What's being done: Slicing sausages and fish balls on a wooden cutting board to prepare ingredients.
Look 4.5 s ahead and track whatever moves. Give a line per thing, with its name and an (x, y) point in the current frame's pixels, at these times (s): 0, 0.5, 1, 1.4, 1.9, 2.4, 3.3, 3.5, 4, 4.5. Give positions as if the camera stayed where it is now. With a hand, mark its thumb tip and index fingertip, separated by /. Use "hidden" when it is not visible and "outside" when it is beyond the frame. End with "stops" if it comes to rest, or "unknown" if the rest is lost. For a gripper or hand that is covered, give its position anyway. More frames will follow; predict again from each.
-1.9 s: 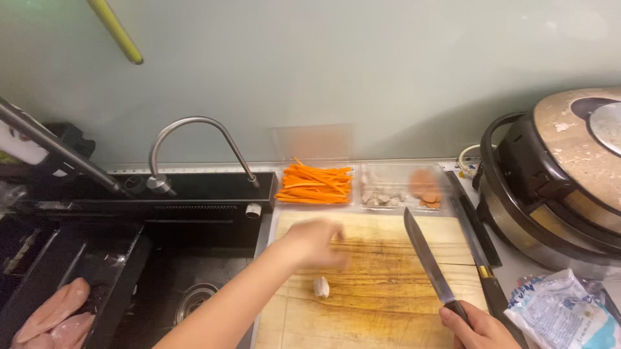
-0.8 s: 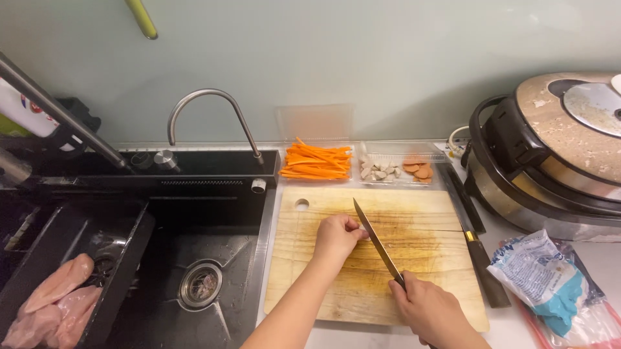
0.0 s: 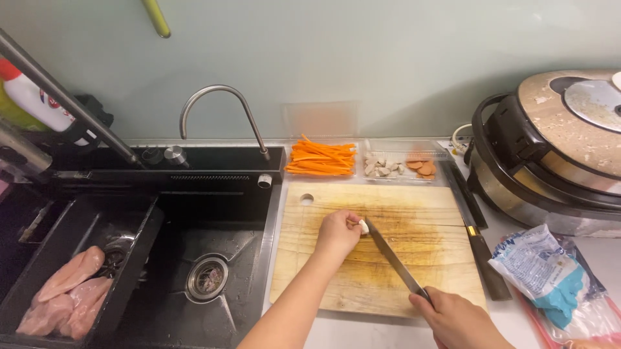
kitchen knife with dark wooden handle: (408, 277) (388, 262) (386, 262) (391, 261) (396, 262) (407, 256) (406, 258) (404, 254) (420, 270) (433, 261)
white fish ball: (363, 227) (354, 228) (357, 229) (363, 226) (369, 225) (376, 222) (386, 222) (381, 223) (376, 216) (400, 227)
left hand: (362, 228)/(357, 224) (352, 228)/(348, 225) (356, 225)/(353, 227) (362, 225)/(359, 226) (368, 225)/(362, 225) (373, 224)/(368, 224) (380, 221)/(376, 223) (384, 229)/(377, 223) (376, 221)/(370, 215) (402, 226)/(388, 226)
right hand: (416, 296)/(430, 313) (391, 281)/(401, 299) (388, 281)/(401, 298) (392, 280)/(404, 297) (398, 279)/(411, 297) (407, 274)/(411, 292) (405, 273)/(416, 288) (405, 267)/(418, 288) (425, 284)/(437, 307) (437, 278)/(449, 295)

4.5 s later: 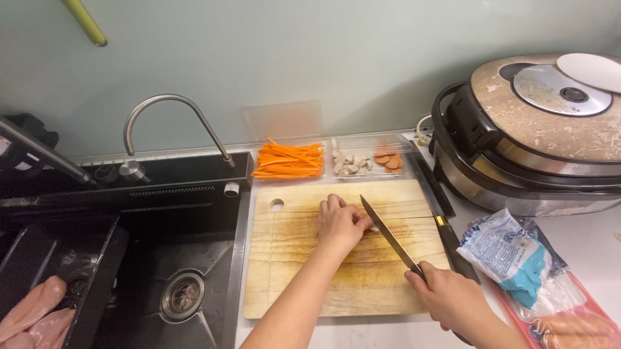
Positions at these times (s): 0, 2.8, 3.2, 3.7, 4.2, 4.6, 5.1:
kitchen knife with dark wooden handle: (405, 256) (393, 244) (390, 233) stops
blue and white plastic bag: (505, 255) (505, 255) (488, 245) (496, 244) (490, 242) (488, 239) (486, 235)
pink and navy sausage package: (551, 295) (551, 295) (551, 295) (532, 300) outside (498, 182) (347, 208)
orange-brown sausage: hidden hidden (573, 333) (569, 343) outside (521, 248) (345, 215)
orange-brown sausage: hidden hidden (560, 314) (546, 323) outside (514, 223) (324, 213)
left hand: (373, 224)/(360, 224) (334, 157)/(340, 151) (456, 222)/(469, 219) (515, 298)/(540, 268) (486, 275)/(523, 256) (562, 297)/(553, 255) (310, 198)/(315, 195)
right hand: (408, 273)/(421, 289) (410, 284)/(415, 254) (539, 236)/(536, 226) (577, 318)/(584, 307) outside (556, 225)/(541, 216) (416, 216)/(412, 210)

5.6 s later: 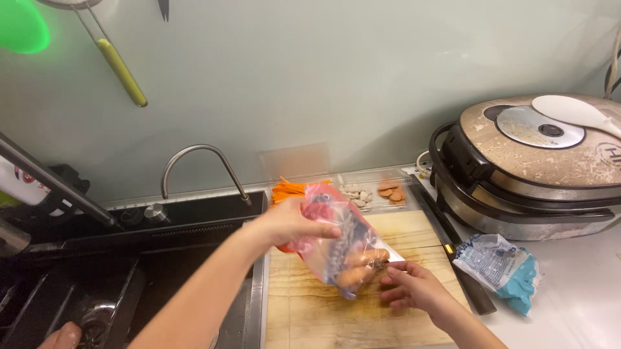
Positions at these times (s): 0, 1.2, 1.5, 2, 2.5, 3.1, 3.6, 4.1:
kitchen knife with dark wooden handle: (393, 254) (393, 254) (393, 254) (420, 261) (414, 263) (396, 268) (397, 273) (391, 270)
pink and navy sausage package: (330, 238) (545, 306) (578, 316) stops
orange-brown sausage: (357, 275) (371, 280) (364, 260) (369, 259) (374, 258) (373, 250) stops
orange-brown sausage: (365, 258) (363, 257) (363, 247) (346, 240) (333, 286) stops
left hand: (338, 232)/(331, 220) (373, 292)/(370, 275) (363, 270)/(361, 250) (350, 249)/(345, 233) (381, 262)/(377, 248) (374, 243)/(366, 241) stops

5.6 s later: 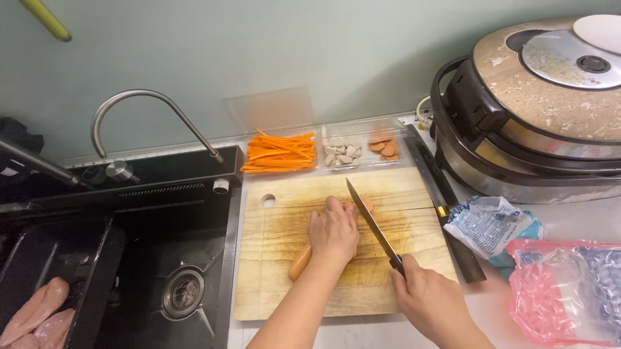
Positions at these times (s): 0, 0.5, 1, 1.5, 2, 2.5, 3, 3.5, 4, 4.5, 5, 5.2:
kitchen knife with dark wooden handle: (385, 244) (374, 236) (391, 270) (379, 242) (371, 241) (375, 259) (372, 244) (362, 234) (382, 249) (369, 242) (384, 273) (388, 262)
orange-brown sausage: (350, 218) (347, 217) (346, 219) (345, 220) (346, 220) (345, 223) (345, 222) (344, 225) (347, 222) (346, 224) (346, 225) (341, 236)
orange-brown sausage: (303, 260) (303, 260) (303, 260) (303, 260) (303, 260) (303, 260) (303, 260) (303, 260) (303, 260) (303, 260) (303, 260) (287, 259)
left hand: (350, 205)/(341, 211) (349, 207)/(340, 211) (349, 207)/(339, 211) (346, 213)/(340, 216) (344, 213)/(340, 217) (345, 213)/(338, 216) (344, 214)/(337, 217) (344, 214)/(336, 218) (344, 213)/(337, 219) (342, 213)/(336, 218) (341, 211)/(334, 216) (334, 199)/(326, 206)
right hand: (395, 275)/(408, 271) (380, 260)/(396, 259) (402, 299)/(414, 292) (388, 271)/(403, 268) (378, 267)/(393, 267) (386, 287)/(397, 279) (383, 272)/(397, 267) (370, 260)/(384, 260) (391, 282)/(405, 277) (376, 266)/(391, 266) (397, 302)/(407, 292) (397, 289)/(410, 289)

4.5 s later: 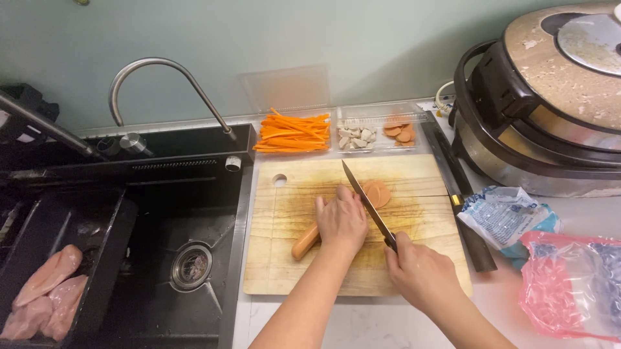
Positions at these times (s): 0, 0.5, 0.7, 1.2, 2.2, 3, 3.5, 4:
kitchen knife with dark wooden handle: (381, 225) (395, 257) (399, 246) (400, 232) (374, 229) (379, 230) (366, 223) (384, 235)
orange-brown sausage: (359, 207) (358, 208) (353, 218) (353, 218) (349, 206) stops
orange-brown sausage: (307, 240) (307, 240) (300, 237) (298, 224) (295, 197) stops
left hand: (356, 195)/(349, 200) (355, 193)/(347, 198) (348, 181)/(339, 188) (327, 195)/(325, 171) (351, 200)/(346, 202) stops
right hand: (387, 249)/(402, 250) (406, 285)/(416, 276) (408, 272)/(420, 273) (407, 261)/(418, 258) (378, 256)/(393, 254) (386, 260)/(403, 261) (373, 250)/(388, 253) (391, 265)/(407, 266)

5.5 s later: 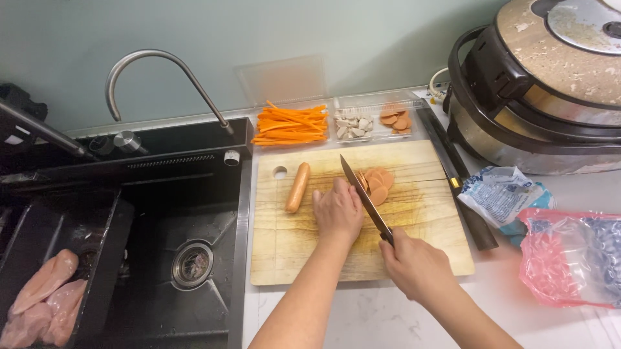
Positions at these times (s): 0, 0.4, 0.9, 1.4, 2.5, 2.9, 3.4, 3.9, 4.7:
kitchen knife with dark wooden handle: (376, 218) (386, 250) (388, 222) (380, 221) (387, 231) (379, 226) (369, 223) (384, 227) (379, 242)
left hand: (353, 188)/(348, 193) (351, 187)/(345, 192) (358, 209)/(351, 203) (357, 197)/(346, 201) (356, 200)/(346, 203) stops
right hand: (384, 242)/(396, 250) (394, 275)/(408, 275) (395, 248)/(409, 256) (387, 248)/(401, 248) (394, 258)/(410, 260) (386, 253)/(402, 257) (376, 245)/(389, 255) (393, 255)/(406, 260) (388, 269)/(402, 267)

